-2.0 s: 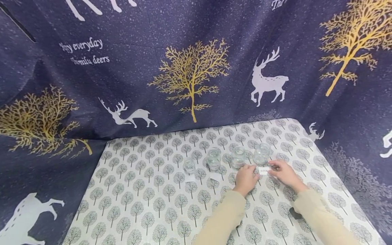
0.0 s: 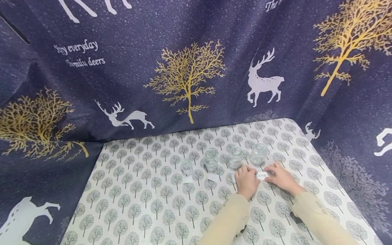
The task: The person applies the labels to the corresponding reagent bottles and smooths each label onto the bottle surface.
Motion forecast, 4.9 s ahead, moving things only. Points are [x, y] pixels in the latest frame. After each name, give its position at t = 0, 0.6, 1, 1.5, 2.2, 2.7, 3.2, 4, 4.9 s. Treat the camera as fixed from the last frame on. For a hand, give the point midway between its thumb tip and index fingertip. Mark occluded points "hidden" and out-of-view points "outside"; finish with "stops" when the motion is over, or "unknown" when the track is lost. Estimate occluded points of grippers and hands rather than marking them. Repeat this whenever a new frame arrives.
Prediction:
left hand: [259, 177] [258, 177] [260, 174] [260, 172] [257, 171] [257, 172] [257, 172] [259, 173] [255, 168]

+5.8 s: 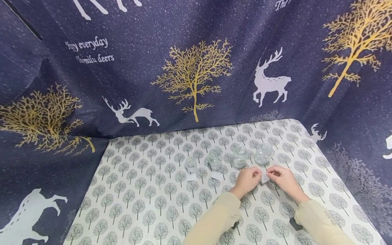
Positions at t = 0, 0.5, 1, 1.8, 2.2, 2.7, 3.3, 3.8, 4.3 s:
white printed label: [265, 177] [265, 177] [265, 176] [264, 175] [266, 171] [275, 170] [273, 173] [268, 174] [267, 175]
right hand: [267, 174] [267, 173] [267, 174] [266, 175] [272, 172] [279, 167] [275, 170] [269, 172] [267, 173]

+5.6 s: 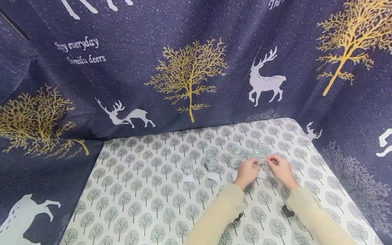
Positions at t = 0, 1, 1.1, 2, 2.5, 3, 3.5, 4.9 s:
left hand: [259, 163] [259, 162] [259, 162] [259, 157] stops
right hand: [266, 160] [268, 157] [268, 157] [264, 151] [266, 155] stops

